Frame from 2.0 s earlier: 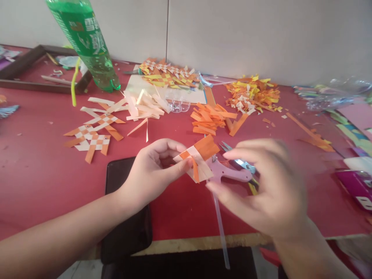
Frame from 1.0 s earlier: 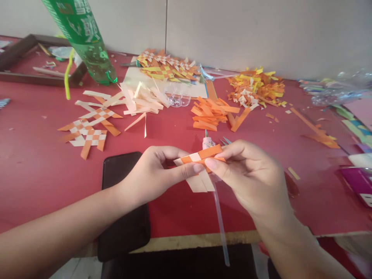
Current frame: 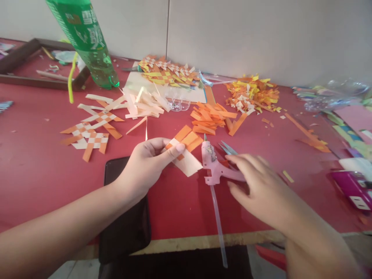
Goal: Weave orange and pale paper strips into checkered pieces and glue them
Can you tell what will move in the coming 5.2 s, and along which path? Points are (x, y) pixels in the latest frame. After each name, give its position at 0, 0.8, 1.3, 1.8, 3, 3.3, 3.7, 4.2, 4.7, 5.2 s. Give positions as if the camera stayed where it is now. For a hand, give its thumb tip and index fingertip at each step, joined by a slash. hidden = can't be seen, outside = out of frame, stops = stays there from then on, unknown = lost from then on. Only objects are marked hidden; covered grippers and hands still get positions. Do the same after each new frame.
orange and pale woven paper piece: (185, 150) (184, 142) (183, 141) (186, 147) (189, 153) (189, 152) (189, 152) (190, 152) (191, 155) (193, 157)
pink hot glue gun: (215, 167) (286, 154) (284, 150) stops
scissors with red and yellow handles: (229, 150) (229, 150) (229, 150) (254, 192) (242, 180) (242, 182) (243, 181) (246, 181) (242, 186) (242, 188)
left hand: (186, 144)/(183, 155) (184, 144)/(180, 145) (182, 141)/(175, 146) (183, 144)/(180, 148) (187, 152)/(181, 152) (189, 155)/(179, 148) (188, 152)/(180, 149) (190, 151)/(180, 150) (190, 152)/(175, 141) (191, 154)/(177, 143)
right hand: (235, 176)/(226, 158) (293, 164)/(287, 156) (267, 191)/(262, 175) (250, 207)/(254, 190) (258, 189)/(257, 175) (255, 193)/(255, 178) (256, 193)/(256, 178) (264, 187)/(257, 176) (248, 197)/(252, 189) (247, 201)/(249, 191)

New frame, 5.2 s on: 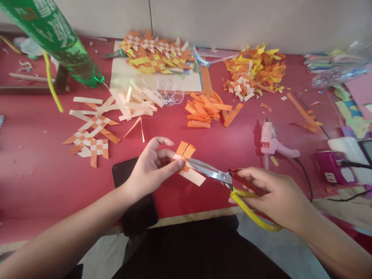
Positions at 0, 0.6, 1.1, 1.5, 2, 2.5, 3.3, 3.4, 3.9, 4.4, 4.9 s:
orange and pale woven paper piece: (185, 161) (186, 165) (189, 168) (188, 167) (188, 167) (187, 164) (177, 157) (177, 157) (180, 156) (180, 159) (180, 162)
scissors with red and yellow handles: (228, 180) (230, 181) (230, 183) (230, 182) (229, 181) (232, 176) (230, 170) (231, 171) (225, 178) (225, 177) (224, 183)
left hand: (183, 159)/(171, 148) (184, 163)/(170, 154) (187, 166)/(173, 158) (185, 165)/(173, 157) (186, 164)/(173, 157) (184, 162)/(174, 152) (181, 155)/(173, 154) (181, 154)/(170, 154) (181, 156)/(178, 151) (182, 157)/(174, 148) (183, 158)/(171, 149)
right hand: (231, 190)/(235, 180) (232, 191)/(237, 180) (231, 195)/(239, 180) (229, 194)/(239, 181) (228, 191)/(238, 180) (226, 188)/(239, 183) (225, 184)/(239, 179) (227, 184)/(240, 177) (223, 189)/(236, 181) (228, 186)/(238, 176) (222, 197)/(235, 190)

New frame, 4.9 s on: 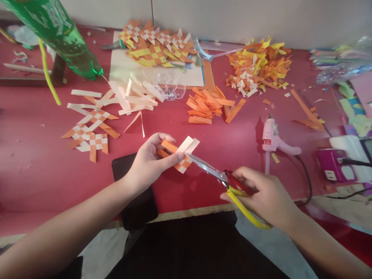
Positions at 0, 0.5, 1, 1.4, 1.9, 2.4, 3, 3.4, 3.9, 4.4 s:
orange and pale woven paper piece: (181, 157) (180, 159) (180, 161) (181, 163) (182, 163) (181, 158) (174, 140) (170, 133) (170, 143) (180, 148)
scissors with red and yellow handles: (224, 180) (224, 184) (224, 185) (225, 184) (224, 184) (229, 172) (225, 153) (235, 182) stops
left hand: (184, 154)/(171, 145) (185, 155)/(171, 146) (184, 156)/(168, 148) (186, 158)/(171, 148) (186, 159)/(172, 151) (185, 154)/(177, 147) (169, 138)/(163, 141) (168, 136)/(161, 127) (172, 139)/(165, 140) (178, 149)/(171, 129)
right hand: (222, 193)/(235, 186) (221, 205)/(233, 195) (222, 204)/(234, 195) (224, 204)/(234, 193) (222, 201)/(232, 195) (224, 185)/(236, 182) (220, 163)/(215, 158) (180, 158)/(181, 161) (193, 130)/(189, 133) (189, 147)/(191, 127)

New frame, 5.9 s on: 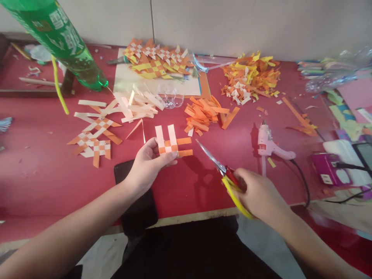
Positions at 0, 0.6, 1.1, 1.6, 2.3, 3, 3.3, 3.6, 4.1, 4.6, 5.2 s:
orange and pale woven paper piece: (170, 146) (170, 147) (171, 149) (176, 149) (177, 155) (177, 156) (177, 156) (177, 156) (178, 157) (178, 158) (176, 153)
scissors with red and yellow handles: (224, 171) (222, 188) (218, 189) (231, 174) (234, 185) (230, 192) (231, 193) (229, 194) (229, 192) (229, 194) (234, 188)
left hand: (178, 152)/(171, 145) (178, 153)/(170, 145) (178, 154)/(172, 146) (173, 150)/(169, 152) (180, 155)/(175, 150) (180, 156)/(178, 146) (180, 155)/(178, 145) (180, 156)/(178, 145) (181, 156)/(180, 146) (182, 158)/(181, 147) (176, 152)/(167, 144)
right hand: (230, 185)/(237, 185) (221, 205)/(236, 209) (216, 203)/(235, 208) (231, 190)/(241, 198) (237, 204)/(238, 199) (232, 213)/(241, 210) (232, 214)/(238, 211) (231, 214)/(237, 210) (231, 212)/(236, 208) (231, 214)/(240, 210) (232, 208)/(250, 205)

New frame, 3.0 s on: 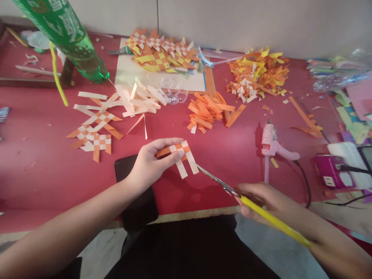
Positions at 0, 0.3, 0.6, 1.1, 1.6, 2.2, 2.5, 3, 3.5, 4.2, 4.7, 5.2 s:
orange and pale woven paper piece: (180, 153) (180, 152) (180, 153) (181, 154) (181, 155) (179, 150) (177, 144) (177, 149) (179, 151) stops
scissors with red and yellow handles: (232, 191) (233, 192) (231, 193) (231, 191) (231, 193) (236, 187) (237, 185) (229, 187) stops
left hand: (183, 153)/(181, 142) (183, 152)/(181, 141) (183, 153)/(182, 142) (184, 153)/(183, 143) (185, 155)/(184, 144) (180, 149)/(170, 140) (176, 142)/(168, 145) (184, 152)/(169, 150) (186, 156)/(176, 154) (186, 156)/(178, 154) stops
right hand: (234, 212)/(243, 210) (235, 213)/(240, 210) (234, 214)/(238, 209) (233, 211)/(238, 207) (234, 213)/(242, 209) (235, 207)/(252, 205) (239, 207)/(243, 203) (227, 205)/(241, 205) (228, 206)/(243, 207) stops

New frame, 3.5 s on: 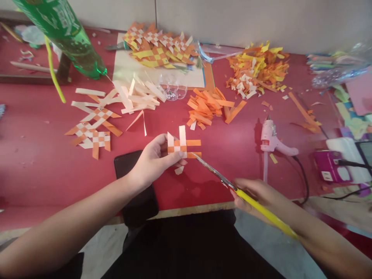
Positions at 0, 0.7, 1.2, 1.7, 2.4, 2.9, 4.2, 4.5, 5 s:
orange and pale woven paper piece: (178, 147) (179, 147) (179, 147) (178, 147) (178, 147) (178, 145) (182, 158) stops
left hand: (185, 152)/(175, 150) (186, 151)/(178, 150) (186, 151)/(178, 150) (187, 151)/(179, 148) (187, 152)/(179, 148) (181, 146)/(175, 149) (188, 159)/(183, 149) (189, 160)/(183, 149) (188, 157)/(183, 146)

